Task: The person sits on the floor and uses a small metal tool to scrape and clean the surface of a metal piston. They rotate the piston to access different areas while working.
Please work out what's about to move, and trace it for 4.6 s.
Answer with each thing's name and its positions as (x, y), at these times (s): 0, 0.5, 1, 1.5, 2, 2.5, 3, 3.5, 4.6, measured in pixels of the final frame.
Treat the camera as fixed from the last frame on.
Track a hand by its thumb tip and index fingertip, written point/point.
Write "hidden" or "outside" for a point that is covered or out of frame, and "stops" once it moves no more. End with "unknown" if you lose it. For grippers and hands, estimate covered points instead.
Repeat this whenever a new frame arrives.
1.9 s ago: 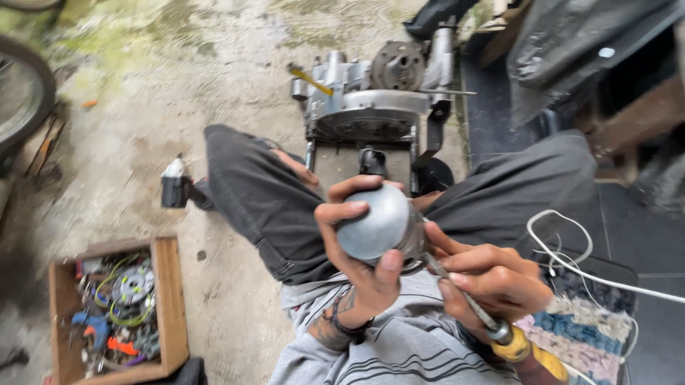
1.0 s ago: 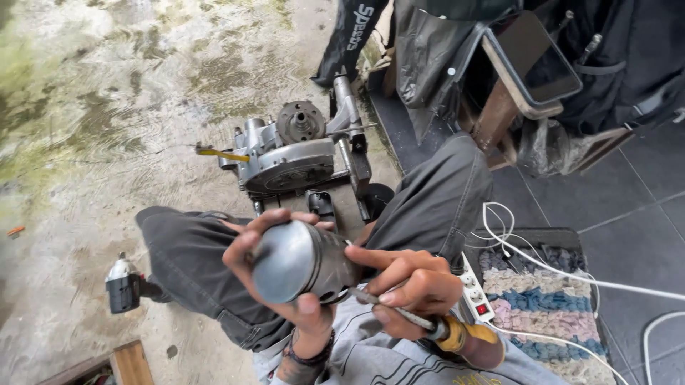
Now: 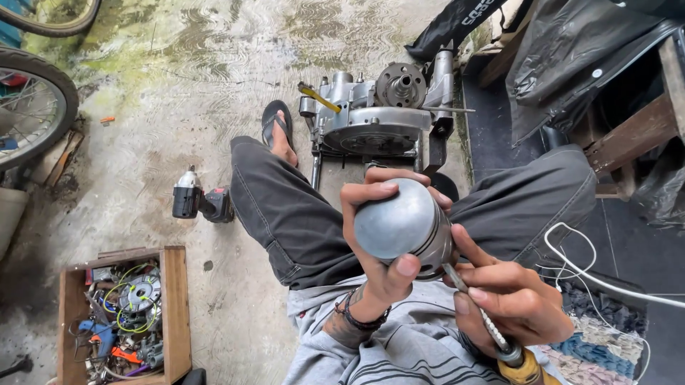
screwdriver with yellow and red handle: (507, 351) (497, 344) (506, 345) (508, 345) (501, 339) (501, 341) (517, 342) (510, 341) (496, 339)
left hand: (411, 265)/(393, 193) (407, 264)/(387, 195) (412, 258)/(392, 191) (411, 253)/(394, 192) (411, 260)/(391, 196) (409, 246)/(394, 191) (405, 249)/(399, 191) (415, 252)/(397, 192) (409, 248)/(389, 192)
right hand: (461, 298)/(473, 295) (455, 295)/(464, 290) (460, 291)/(474, 287) (463, 294)/(472, 292) (463, 282)/(472, 287) (457, 286)/(467, 286) (470, 289)/(480, 289) (464, 287)/(473, 287) (454, 286)/(464, 284)

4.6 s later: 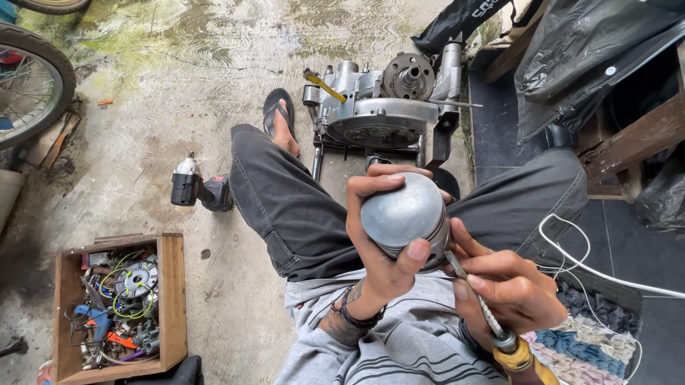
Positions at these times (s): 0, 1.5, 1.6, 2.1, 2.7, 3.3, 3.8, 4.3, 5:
silver metal piston: (405, 217) (398, 226) (400, 224) (401, 222) (402, 223) (400, 227) (395, 227) (395, 217) (480, 237)
screwdriver with yellow and red handle: (503, 339) (507, 343) (507, 343) (511, 343) (512, 344) (512, 339) (502, 341) (499, 343) (546, 318)
left hand: (422, 244)/(400, 185) (419, 258)/(395, 194) (417, 256)/(397, 193) (421, 253)/(400, 189) (419, 251)/(401, 189) (415, 259)/(398, 191) (413, 262)/(391, 194) (404, 238)/(392, 184) (453, 218)/(462, 169)
right hand: (461, 283)/(472, 282) (463, 288)/(475, 289) (464, 288)/(474, 286) (463, 288)/(474, 289) (462, 289)/(473, 289) (468, 287)/(480, 285) (459, 286)/(471, 285) (448, 284)/(461, 286) (560, 264)/(555, 265)

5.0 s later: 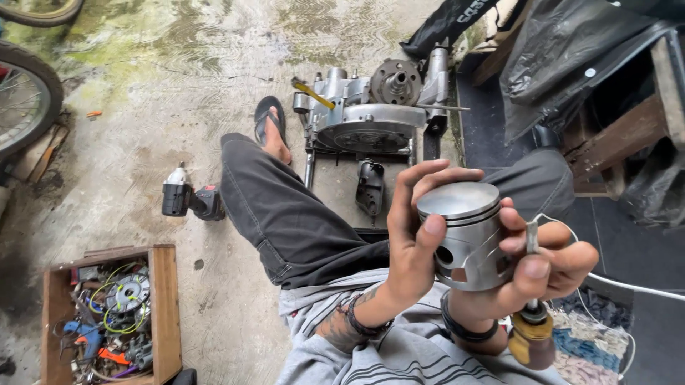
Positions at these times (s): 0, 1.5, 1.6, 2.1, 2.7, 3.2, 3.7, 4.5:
silver metal piston: (464, 234) (454, 244) (434, 239) (389, 240) (382, 242) stops
screwdriver with yellow and red handle: (532, 311) (549, 343) (544, 355) (499, 361) (501, 358) (499, 357) (501, 356) (508, 353)
left hand: (436, 217)/(444, 168) (469, 312)/(439, 186) (447, 303)/(397, 185) (418, 302)/(372, 196) (411, 290)/(370, 201) (410, 287)/(365, 205) (411, 285)/(368, 204) (410, 282)/(371, 200)
right hand: (542, 257)/(538, 259) (538, 305)/(542, 300) (533, 326)/(538, 320) (456, 321)/(475, 314) (452, 321)/(468, 313) (451, 313)/(470, 312) stops

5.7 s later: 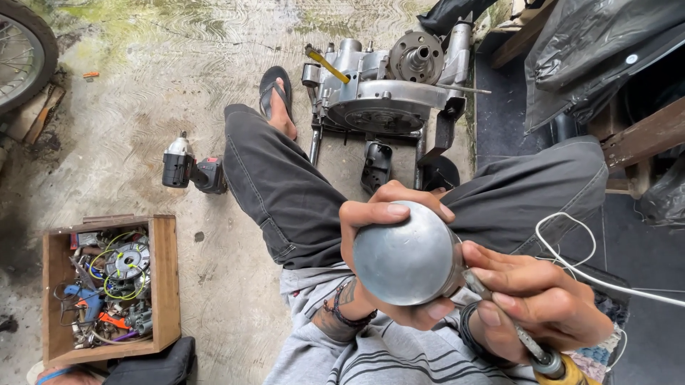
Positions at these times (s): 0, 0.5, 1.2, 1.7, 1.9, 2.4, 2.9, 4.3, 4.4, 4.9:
screwdriver with yellow and red handle: (546, 363) (549, 364) (559, 366) (547, 363) (548, 366) (541, 354) (531, 371) (535, 361) (537, 361) (539, 353)
left hand: (451, 308)/(400, 210) (449, 306)/(405, 210) (430, 312)/(426, 209) (444, 314)/(413, 225) (448, 327)/(417, 231) (428, 316)/(404, 222) (441, 324)/(409, 230) (442, 310)/(405, 220) stops
right hand: (491, 308)/(500, 306) (486, 313)/(503, 309) (500, 304)/(512, 307) (486, 310)/(507, 305) (491, 315)/(509, 310) (489, 313)/(502, 315) (483, 318)/(499, 320) (476, 311)/(494, 309) (477, 312)/(494, 308) (485, 301)/(497, 300)

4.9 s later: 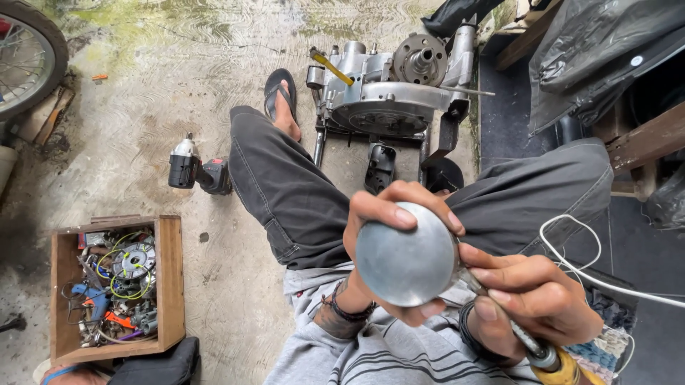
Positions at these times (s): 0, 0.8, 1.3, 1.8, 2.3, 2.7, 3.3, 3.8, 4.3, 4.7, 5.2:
silver metal piston: (407, 253) (410, 262) (408, 241) (413, 239) (411, 233) (410, 229) (412, 226) (407, 220) (436, 208) (414, 193) (431, 213)
screwdriver with yellow and red handle: (541, 354) (543, 364) (528, 360) (522, 357) (518, 352) (516, 350) (528, 342) (521, 337) (532, 297) (507, 251) (565, 310)
left hand: (440, 310)/(405, 221) (444, 319)/(414, 230) (442, 297)/(409, 208) (454, 287)/(411, 200) (448, 277)/(406, 193) (441, 271)/(410, 188) (447, 268)/(411, 184) (435, 256)/(404, 174) (428, 220)/(423, 132) (426, 210)/(384, 127) (441, 262)/(403, 148)
right hand: (486, 302)/(499, 301) (489, 305)/(503, 310) (472, 304)/(491, 301) (476, 301)/(493, 304) (471, 303)/(481, 302) (464, 300)/(478, 302) (474, 294)/(488, 291) (473, 288)/(485, 287) (520, 219)/(538, 230) (475, 204)/(475, 182) (533, 263)/(536, 249)

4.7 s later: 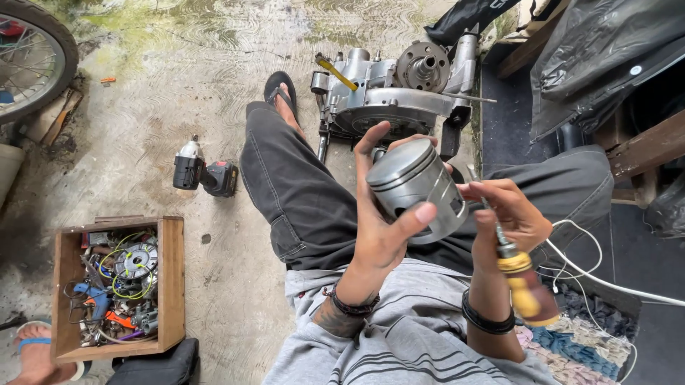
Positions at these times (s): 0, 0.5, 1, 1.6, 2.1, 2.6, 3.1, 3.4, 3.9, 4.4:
silver metal piston: (417, 191) (434, 210) (431, 215) (417, 228) (417, 213) (416, 217) (414, 218) (412, 219) (400, 223) (400, 224)
screwdriver with yellow and red handle: (507, 251) (564, 308) (551, 346) (540, 345) (571, 340) (537, 344) (548, 340) (555, 331) (543, 337) (541, 334)
left hand: (429, 207)/(389, 128) (444, 257)/(408, 148) (438, 252)/(408, 177) (438, 273)/(414, 163) (431, 237)/(419, 157) (428, 244)/(417, 163) (429, 246)/(415, 164) (433, 250)/(405, 172) (429, 256)/(390, 186) (424, 254)/(389, 186)
right hand: (477, 206)/(476, 185) (533, 263)/(536, 249) (491, 290)/(517, 285) (479, 302)/(507, 291) (525, 309)/(520, 284) (476, 285)/(505, 279) (485, 293)/(502, 288) (500, 279)/(504, 285) (498, 282)/(500, 294) (490, 283)/(499, 299)

